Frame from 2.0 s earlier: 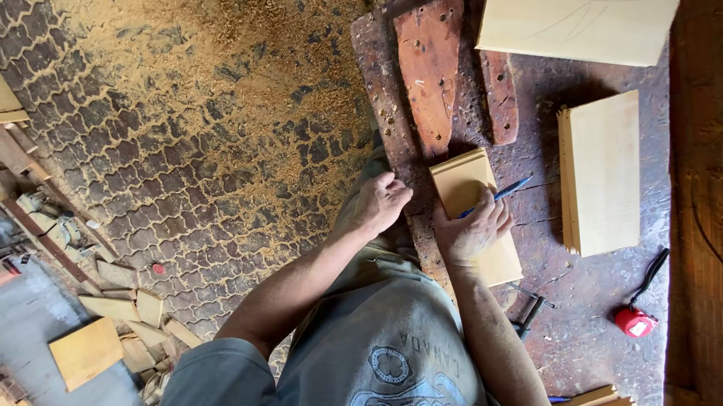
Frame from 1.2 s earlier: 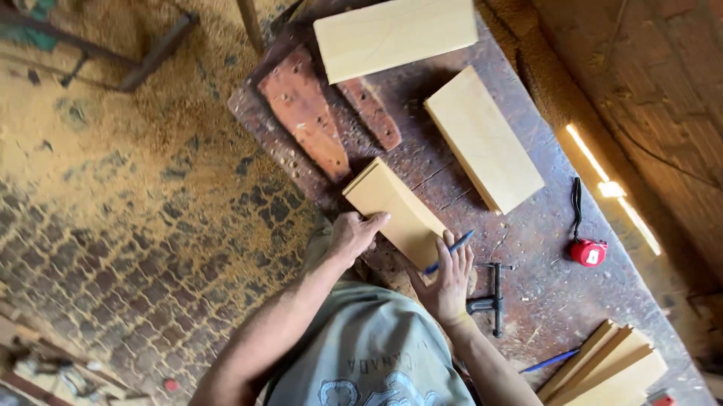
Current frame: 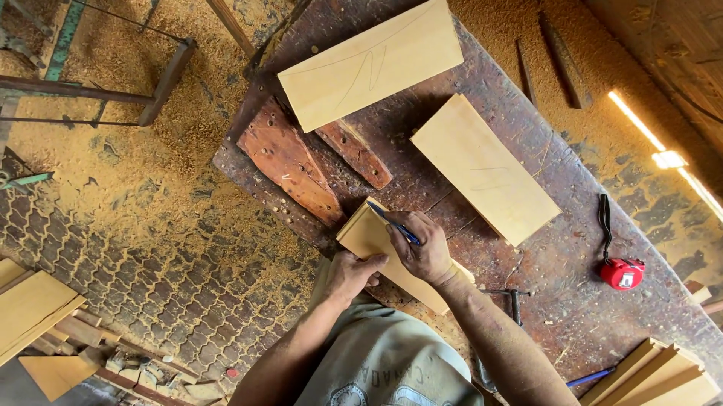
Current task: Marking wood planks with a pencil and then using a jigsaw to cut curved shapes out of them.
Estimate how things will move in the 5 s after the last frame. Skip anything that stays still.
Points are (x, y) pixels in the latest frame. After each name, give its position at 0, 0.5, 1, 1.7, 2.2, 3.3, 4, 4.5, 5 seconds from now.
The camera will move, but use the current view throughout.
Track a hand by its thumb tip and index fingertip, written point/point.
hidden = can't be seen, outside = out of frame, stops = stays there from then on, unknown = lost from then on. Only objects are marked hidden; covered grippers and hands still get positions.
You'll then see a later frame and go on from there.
blue pen: (395, 224) (439, 259) (488, 288) (411, 240) (407, 201) outside (460, 375) (493, 334) (512, 326)
wooden template with a concave curved edge: (395, 261) (388, 250) (392, 251) (393, 252) (389, 254) (518, 382) (544, 372) stops
light rectangular plank with pen marks: (410, 246) (410, 246) (410, 246) (410, 246) (410, 246) (391, 292) (385, 259) (414, 276) (414, 276)
left hand: (385, 258)/(383, 255) (379, 253)/(376, 251) (379, 251)/(373, 253) (380, 252)/(379, 247) (378, 255)/(376, 253) (369, 316)/(391, 290) (372, 298)/(387, 271) (403, 239)/(390, 208) (405, 237)/(394, 205)
right hand: (390, 229)/(389, 214) (437, 268)/(432, 251) (489, 293)/(486, 285) (411, 244)/(419, 251) (393, 211)/(387, 204) (484, 390)/outside (459, 360)/(464, 363) (499, 315)/(501, 320) (515, 306)/(523, 306)

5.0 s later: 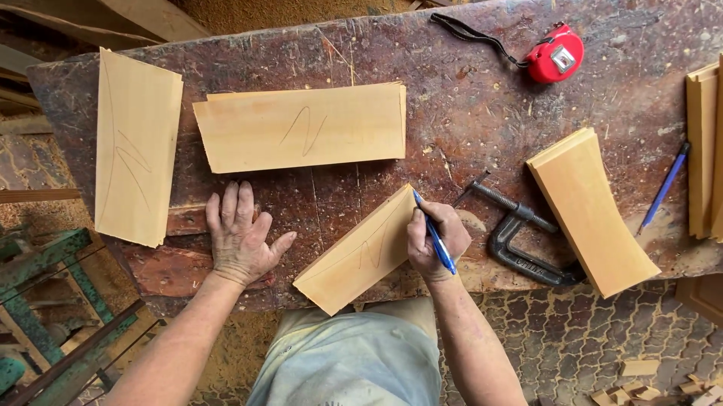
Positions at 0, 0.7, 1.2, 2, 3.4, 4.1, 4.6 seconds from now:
blue pen: (434, 231) (429, 231) (428, 234) (473, 326) (428, 310) (320, 349) (325, 360)
light rectangular plank with pen marks: (361, 248) (361, 248) (361, 248) (227, 245) (128, 200) stops
light rectangular plank with pen marks: (303, 127) (303, 127) (303, 127) (303, 127) (296, 299) (258, 325) (244, 386)
left hand: (295, 236)/(262, 222) (293, 231)/(261, 218) (290, 229)/(257, 217) (227, 303)/(206, 289) (260, 370)/(292, 335) (295, 392)/(268, 357) (252, 366)/(257, 332)
right hand: (421, 210)/(427, 203) (416, 209)/(422, 205) (416, 209)/(420, 207) (455, 306)/(455, 292) (399, 298)/(394, 280) (283, 350)/(298, 321) (301, 369)/(303, 336)

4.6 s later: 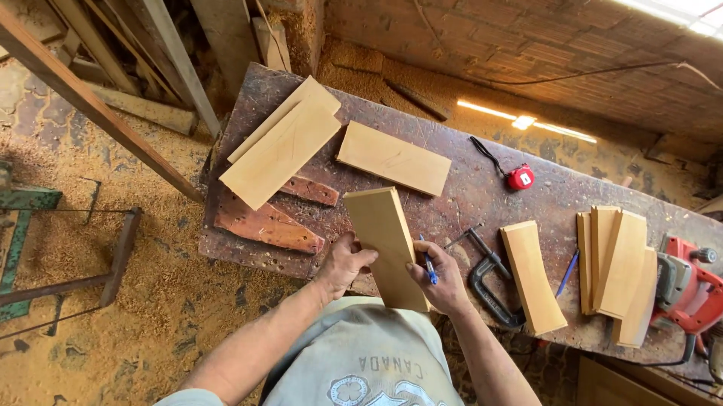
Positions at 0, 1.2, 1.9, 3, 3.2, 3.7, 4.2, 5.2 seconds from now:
blue pen: (428, 263) (473, 246) (463, 275) (518, 266) (430, 256) (438, 278) stops
wooden template with a concave curved edge: (531, 279) (531, 279) (531, 279) (489, 254) (413, 251) (362, 250) (364, 238) (365, 237)
light rectangular plank with pen marks: (387, 248) (395, 232) (392, 275) (375, 226) stops
left hand: (375, 253)/(375, 240) (385, 230)/(389, 239) (386, 281)/(394, 276) (350, 304)/(341, 313) (337, 299)/(328, 304) (350, 271)/(353, 245) (360, 263)/(362, 247) (359, 261)/(361, 245)
right hand: (409, 265)/(412, 248) (454, 257)/(463, 231) (453, 287)/(454, 268) (486, 279)/(505, 251) (416, 280)/(422, 242) (415, 279)/(428, 266) (427, 268)/(434, 259) (426, 270)/(431, 262)

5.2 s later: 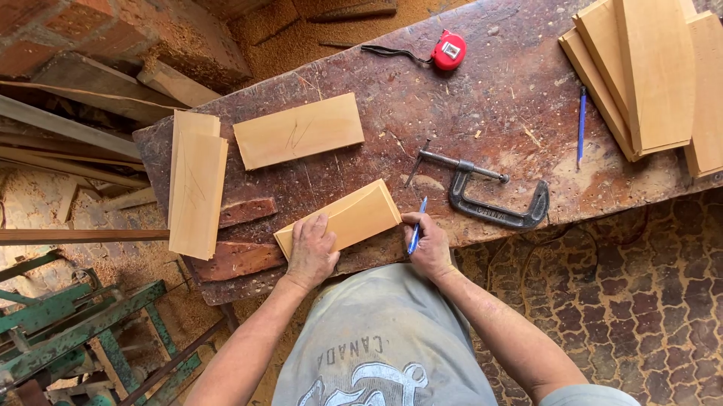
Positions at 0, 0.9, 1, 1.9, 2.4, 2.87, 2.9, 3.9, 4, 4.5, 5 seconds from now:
blue pen: (418, 226) (382, 174) (379, 171) (379, 166) (422, 190) (421, 186) (423, 186) (407, 201) (407, 200) (396, 197) (392, 195)
wooden template with a concave curved edge: (340, 223) (338, 220) (337, 220) (335, 222) (347, 214) (345, 212) (346, 210) (333, 228) (334, 226) (335, 241) (311, 243)
left hand: (337, 254)/(331, 239) (314, 257)/(300, 234) (315, 257)/(301, 234) (313, 260)/(300, 238) (313, 255)/(305, 249) (313, 247)/(308, 244) (314, 247)/(308, 242) (310, 266)/(300, 259) (311, 264)/(300, 257) (321, 274)/(308, 260) (343, 266)/(333, 269)
right hand: (406, 227)/(408, 216) (401, 220)/(375, 180) (400, 220)/(371, 177) (396, 218)/(371, 168) (405, 216)/(405, 196) (401, 212)/(405, 196) (402, 212)/(406, 195) (408, 226)/(389, 196) (408, 225)/(388, 196) (402, 232)/(382, 190) (402, 212)/(377, 180)

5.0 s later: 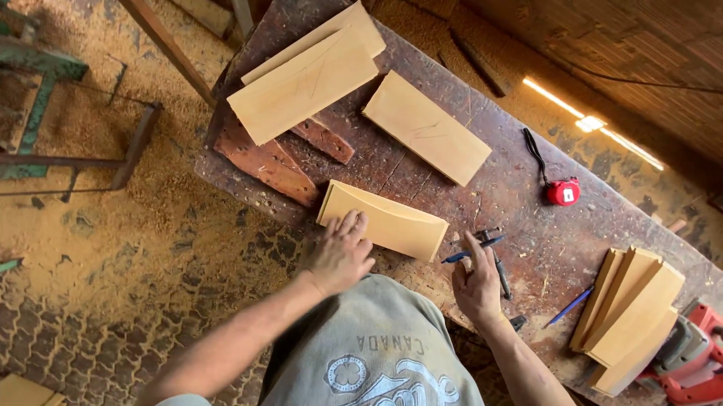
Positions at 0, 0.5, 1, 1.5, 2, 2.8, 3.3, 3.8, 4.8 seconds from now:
blue pen: (471, 250) (402, 206) (369, 186) (369, 183) (376, 185) (469, 209) (462, 207) (398, 190) (452, 287)
wooden template with a concave curved edge: (382, 224) (382, 219) (386, 216) (387, 217) (387, 218) (389, 216) (388, 215) (386, 219) (410, 294)
light rectangular plank with pen marks: (389, 208) (389, 208) (389, 208) (389, 208) (389, 208) (389, 208) (389, 208) (389, 208) (379, 242)
left hand: (371, 257)/(356, 249) (378, 264)/(368, 252) (386, 258)/(376, 251) (384, 256)/(372, 252) (384, 258)/(371, 250) (387, 257)/(373, 246) (388, 256)/(374, 244) (389, 259)/(376, 247) (377, 258)/(384, 245)
right hand: (464, 268)/(473, 231) (388, 203)/(385, 194) (359, 184)/(359, 179) (358, 184)/(358, 178) (367, 186)/(364, 181) (463, 213)/(460, 213) (455, 213)/(451, 209) (388, 195)/(390, 197) (434, 320)/(438, 290)

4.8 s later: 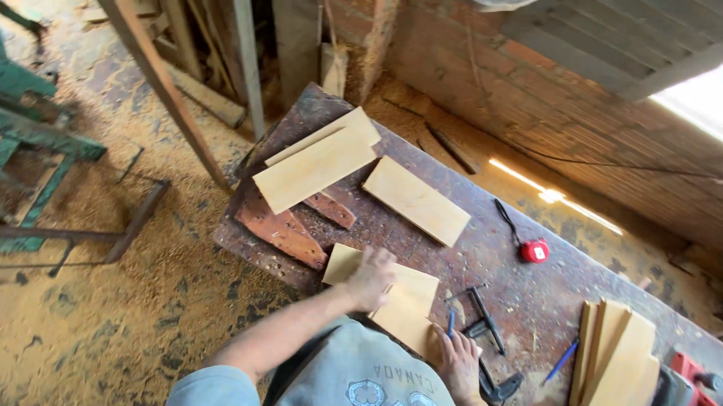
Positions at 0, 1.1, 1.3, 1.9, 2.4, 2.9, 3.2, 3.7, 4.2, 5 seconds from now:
blue pen: (451, 324) (466, 234) (467, 203) (458, 323) (483, 339) (443, 307) (405, 275) (474, 307) (464, 280) (455, 262)
wooden template with a concave curved edge: (413, 332) (467, 345) (467, 345) (458, 340) (462, 341) (434, 319) (402, 284) (411, 265) (410, 270) (396, 264)
light rectangular plank with pen marks: (384, 281) (328, 158) stops
light rectangular plank with pen marks: (417, 201) (417, 201) (414, 202) (376, 228) (398, 254) (398, 262) (406, 250) stops
left hand: (383, 296)/(387, 285) (333, 247)/(316, 232) (351, 295)/(337, 275) (384, 263)/(373, 235) (377, 277)/(384, 257) (384, 300)/(382, 278) (366, 289)/(366, 284) (375, 280)/(382, 263) (351, 275)/(356, 251) (337, 272)/(341, 248)
right hand: (437, 358)/(439, 327) (440, 254)/(461, 221) (440, 243)/(460, 201) (420, 345)/(454, 304) (446, 359)/(474, 330) (424, 343)/(435, 306) (392, 311)/(399, 275) (454, 316)/(463, 301) (438, 306)/(463, 270) (427, 300)/(450, 257)

